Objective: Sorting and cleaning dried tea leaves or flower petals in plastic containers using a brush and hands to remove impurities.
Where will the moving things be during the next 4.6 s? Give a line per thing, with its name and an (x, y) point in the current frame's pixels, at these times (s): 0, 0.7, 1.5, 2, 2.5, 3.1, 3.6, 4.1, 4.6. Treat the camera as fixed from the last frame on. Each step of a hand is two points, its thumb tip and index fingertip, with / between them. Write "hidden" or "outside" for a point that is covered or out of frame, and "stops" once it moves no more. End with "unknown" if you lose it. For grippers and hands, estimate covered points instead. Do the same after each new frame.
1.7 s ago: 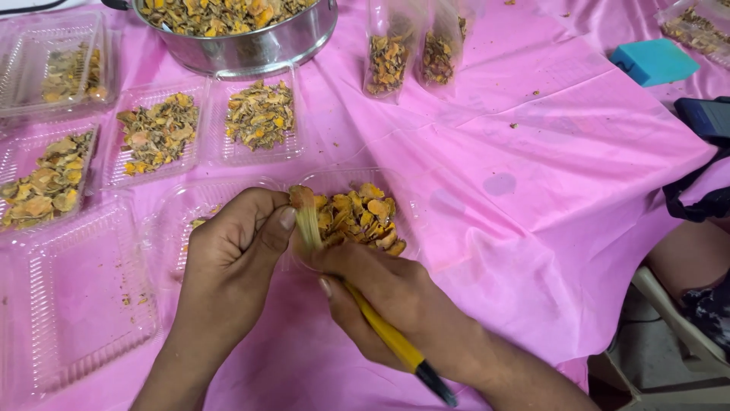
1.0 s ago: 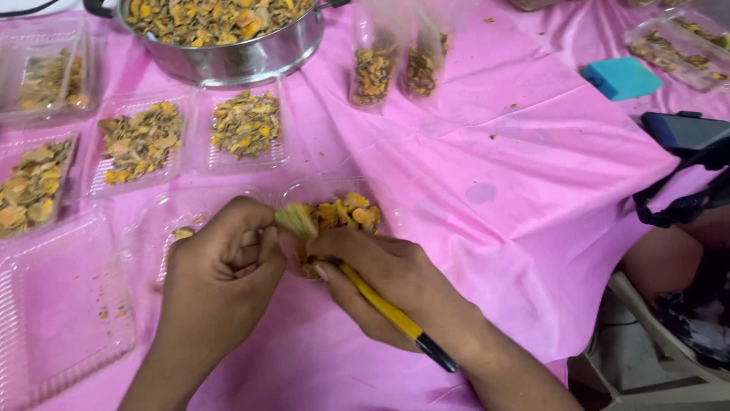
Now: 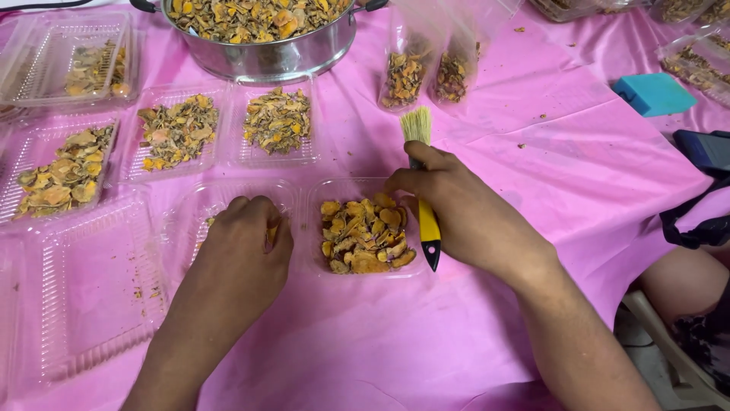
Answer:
yellow-handled paintbrush: (424, 192) (419, 229) (426, 224) (438, 246) (444, 295) (440, 302) (414, 310) (402, 252) (416, 243)
round dried orange slice: hidden (362, 237) (356, 238) (338, 230) (336, 222) (333, 217) (334, 224) (343, 231) (358, 244)
left hand: (281, 227)/(270, 247) (340, 238)/(340, 247) (339, 244)/(341, 261) (325, 249)/(314, 258) (323, 235)/(318, 251) (321, 238)/(320, 245) (323, 241)/(324, 249) (329, 244)/(322, 263) (348, 256)/(354, 260)
right hand: (400, 219)/(380, 206) (371, 222)/(368, 231) (357, 231)/(353, 228) (391, 229)/(383, 177) (408, 277)/(391, 252) (398, 274)/(387, 264) (383, 269)/(380, 266) (367, 248)/(358, 228) (366, 237)/(358, 237)

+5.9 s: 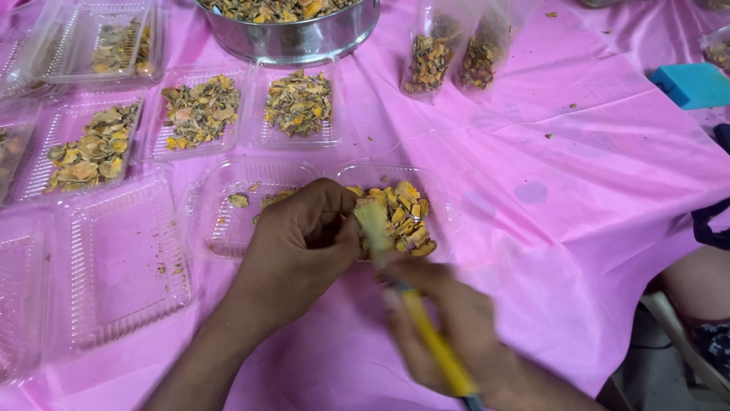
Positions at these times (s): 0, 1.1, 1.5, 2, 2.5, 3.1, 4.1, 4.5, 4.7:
yellow-handled paintbrush: (414, 311) (425, 176) (446, 191) (433, 205) (433, 291) (431, 293) (455, 288) (417, 229) (433, 224)
dried yellow-orange slice: hidden hidden (381, 209) (370, 215) (351, 202) (352, 201) (354, 206) (363, 222) (376, 223)
left hand: (355, 224)/(349, 231) (293, 201)/(295, 209) (362, 221)/(365, 222) (361, 221)/(355, 239) (337, 216)/(316, 229) (336, 214)/(325, 227) (334, 220)/(323, 230) (348, 226)/(326, 244) (355, 221)/(351, 242)
right hand: (418, 287)/(427, 259) (411, 201)/(407, 199) (393, 203)/(390, 195) (387, 208)/(385, 206) (405, 272)/(398, 256) (402, 270)/(393, 267) (429, 267)/(408, 258) (389, 235)/(379, 210) (390, 227)/(386, 210)

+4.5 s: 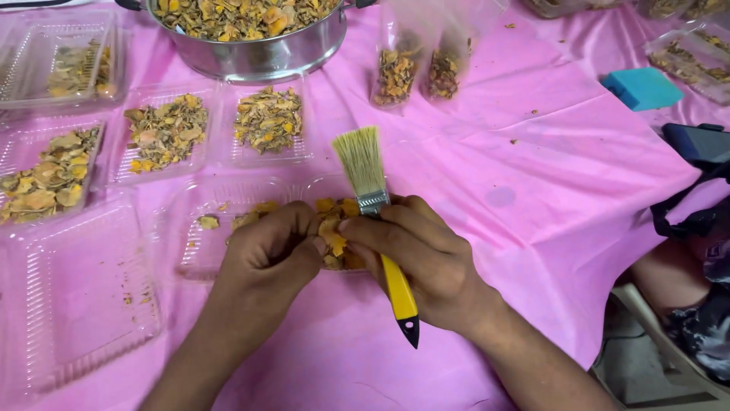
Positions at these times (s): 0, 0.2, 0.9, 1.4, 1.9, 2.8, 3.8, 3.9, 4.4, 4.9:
yellow-handled paintbrush: (384, 240) (399, 235) (423, 289) (422, 303) (434, 295) (401, 211) (442, 204) (460, 208) (447, 234) (477, 270)
dried yellow-orange slice: (332, 235) (345, 236) (332, 217) (325, 224) (323, 220) (273, 222) hidden hidden hidden hidden
narrow dried yellow slice: hidden hidden hidden hidden hidden hidden (372, 183) (386, 185) (368, 209) (355, 201)
left hand: (319, 240)/(296, 260) (324, 235)/(322, 256) (322, 250)/(307, 255) (309, 241)/(297, 253) (303, 238)/(286, 253) (282, 225)/(275, 244) (426, 253)/(420, 215) (373, 199)/(374, 186) (359, 233)/(354, 242) (345, 220)/(344, 230)
right hand: (357, 248)/(345, 223) (358, 239)/(353, 223) (408, 283)/(443, 222) (393, 294)/(372, 262) (408, 287)/(411, 246) (389, 223)/(348, 212) (370, 200)/(372, 185) (394, 196)/(393, 182) (379, 224)/(375, 209) (451, 237)/(399, 241)

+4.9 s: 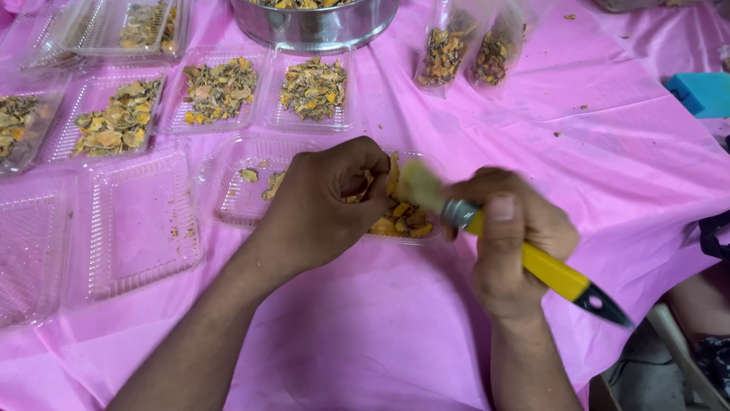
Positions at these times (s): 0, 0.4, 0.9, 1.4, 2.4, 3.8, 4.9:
yellow-handled paintbrush: (508, 241) (478, 246) (462, 256) (446, 215) (469, 234) (447, 259) (447, 185)
narrow dried yellow slice: (394, 171) (388, 154) (376, 153) (398, 175) (407, 201) (376, 176) hidden
left hand: (381, 189)/(380, 197) (381, 178)/(380, 189) (365, 167)/(365, 182) (385, 182)/(388, 201) (400, 200)/(404, 213) (372, 176)/(365, 182) (371, 186)/(372, 199)
right hand: (487, 204)/(433, 210) (462, 209)/(459, 188) (430, 219)/(406, 214) (404, 194)/(405, 175) (413, 198)/(411, 212) (404, 233)/(404, 216) (392, 181)/(383, 179)

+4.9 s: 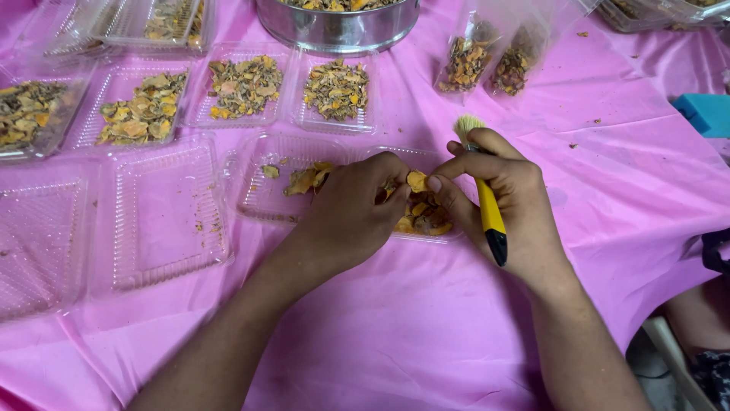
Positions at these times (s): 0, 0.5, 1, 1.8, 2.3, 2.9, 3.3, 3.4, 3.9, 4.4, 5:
yellow-handled paintbrush: (484, 190) (494, 205) (528, 239) (521, 248) (483, 233) (477, 237) (507, 243) (498, 248) (482, 224) (478, 213) (562, 255)
round dried yellow slice: (416, 180) (423, 175) (417, 170) (408, 170) (400, 168) (397, 171) (401, 172) (404, 170) (396, 166) (418, 189) (423, 179)
left hand: (404, 188)/(403, 201) (407, 188)/(406, 198) (394, 191)/(390, 192) (389, 198)/(379, 190) (391, 199)/(381, 191) (390, 203)/(377, 196) (381, 198)/(370, 187) (387, 200)/(376, 189) (395, 197)/(380, 189) (394, 197)/(391, 209) (400, 188)/(388, 206)
right hand: (429, 183)/(420, 181) (447, 186)/(436, 170) (464, 209)/(470, 193) (483, 202)/(488, 191) (435, 204)/(436, 199) (432, 213)/(439, 197) (460, 189)/(466, 190) (474, 185)/(482, 178) (437, 192)/(440, 189) (430, 195)/(424, 183) (517, 211)/(568, 171)

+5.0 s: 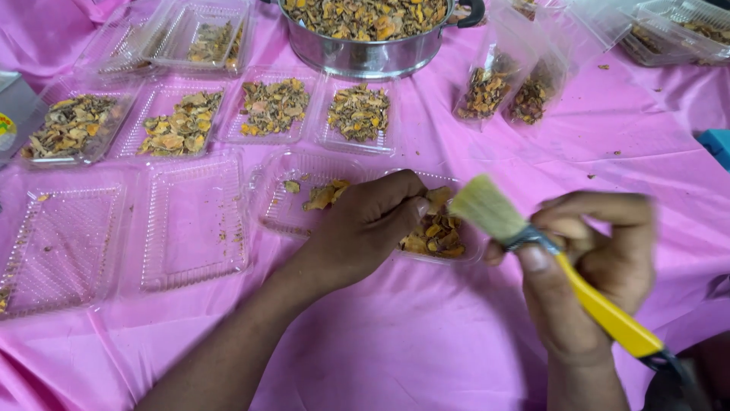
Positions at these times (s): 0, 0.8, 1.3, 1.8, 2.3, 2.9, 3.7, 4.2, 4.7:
yellow-handled paintbrush: (573, 281) (536, 256) (512, 218) (446, 217) (500, 221) (484, 241) (491, 303) (519, 265) (503, 245)
round dried yellow slice: (438, 199) (433, 208) (344, 181) hidden hidden hidden hidden hidden hidden
curled dried orange slice: hidden hidden hidden hidden (434, 203) (428, 214) (411, 202) (411, 200) (440, 203)
left hand: (416, 206)/(403, 223) (419, 211)/(406, 229) (357, 177)/(362, 189) (366, 176)/(355, 195) (405, 200)/(403, 213) (417, 221)/(414, 228) (395, 220)/(394, 218) (397, 225)/(382, 219) (419, 211)/(412, 225)
right hand: (529, 235)/(581, 199) (481, 235)/(489, 233) (475, 192)/(467, 186) (423, 231)/(417, 234) (445, 213)/(447, 211) (434, 227)/(436, 233) (449, 258)/(448, 270) (488, 215)/(476, 216) (457, 212)/(459, 209)

